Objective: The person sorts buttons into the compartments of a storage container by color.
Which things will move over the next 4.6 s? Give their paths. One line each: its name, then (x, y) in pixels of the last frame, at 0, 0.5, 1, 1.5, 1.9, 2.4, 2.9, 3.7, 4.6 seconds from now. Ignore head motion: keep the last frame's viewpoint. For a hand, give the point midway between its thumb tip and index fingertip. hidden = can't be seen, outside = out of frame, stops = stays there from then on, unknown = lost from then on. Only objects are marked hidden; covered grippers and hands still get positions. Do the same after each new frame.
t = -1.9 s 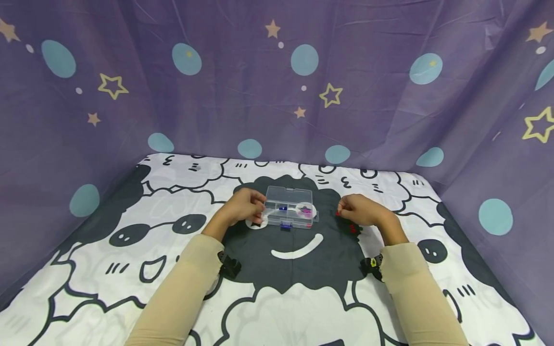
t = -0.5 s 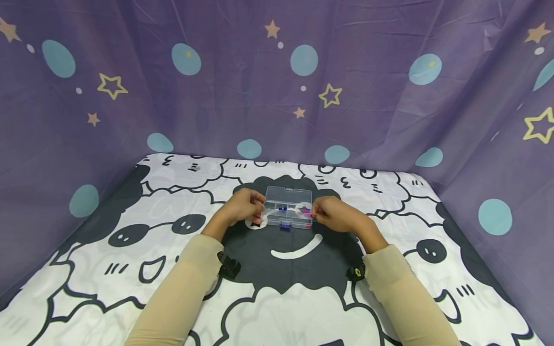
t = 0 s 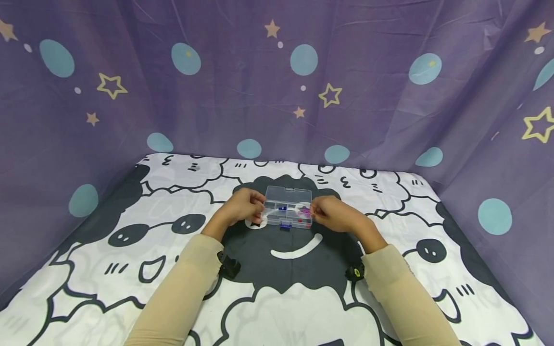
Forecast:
red button: (352, 227) (352, 227) (352, 227) (352, 227) (352, 227) (352, 227) (352, 226) (350, 223) (332, 213)
right hand: (307, 215) (318, 213) (334, 213) (347, 220) (349, 225) (347, 227) (347, 229) (349, 223) (327, 212)

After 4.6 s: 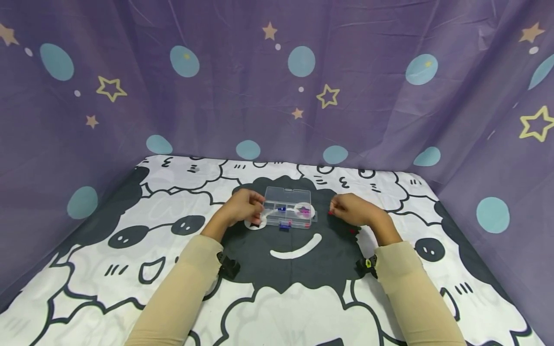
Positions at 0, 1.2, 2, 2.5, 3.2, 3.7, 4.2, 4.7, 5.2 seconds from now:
red button: (331, 212) (312, 216) (307, 218) (297, 221) stops
right hand: (325, 212) (307, 215) (305, 218) (311, 216) (326, 219) (345, 223) (350, 230) stops

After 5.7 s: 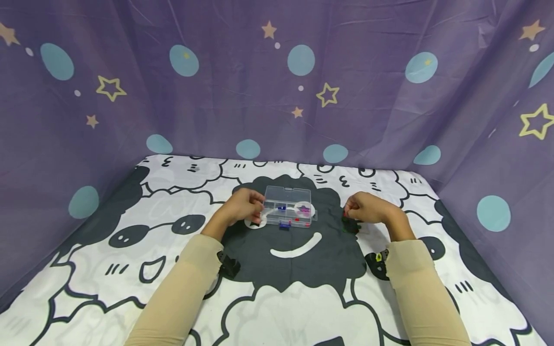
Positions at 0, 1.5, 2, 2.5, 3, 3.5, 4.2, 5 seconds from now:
red button: (345, 213) (320, 210) (313, 215) (309, 216) (308, 216) (296, 220) stops
right hand: (341, 215) (315, 210) (309, 215) (306, 216) (307, 215) (313, 211) (332, 208) (355, 216)

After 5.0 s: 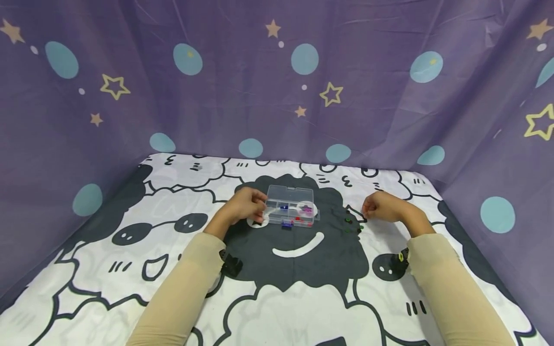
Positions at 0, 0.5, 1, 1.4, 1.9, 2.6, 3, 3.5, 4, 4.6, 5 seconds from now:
dark green button: (364, 221) (364, 221) (365, 219) (363, 216) (348, 210) (325, 209) (307, 207) (295, 207) (285, 208) hidden hidden
right hand: (358, 216) (359, 219) (360, 218) (359, 217) (347, 215) (323, 208) (307, 208) (293, 208) (279, 209) (294, 210) (316, 207)

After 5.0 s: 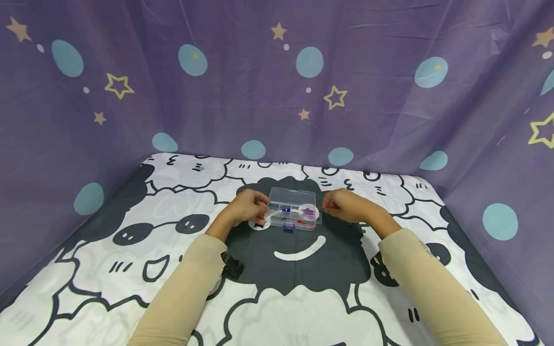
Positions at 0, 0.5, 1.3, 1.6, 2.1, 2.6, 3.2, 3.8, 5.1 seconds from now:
dark green button: hidden hidden (350, 216) (350, 216) (351, 216) (349, 213) (341, 204) (330, 203) (306, 211)
right hand: (319, 210) (336, 209) (343, 215) (344, 216) (347, 216) (345, 212) (336, 205) (327, 204) (305, 211)

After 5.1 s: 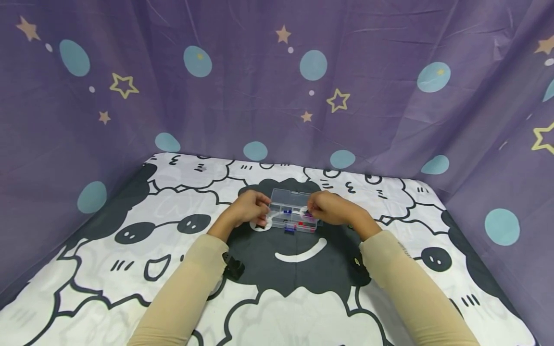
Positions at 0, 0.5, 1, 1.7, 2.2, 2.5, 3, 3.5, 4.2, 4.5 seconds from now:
dark green button: (308, 212) (300, 212) (292, 212) hidden hidden hidden hidden hidden hidden hidden
right hand: (307, 213) (299, 214) (289, 214) (293, 215) (309, 214) (319, 215) (340, 221) (353, 230) (359, 238) (358, 238)

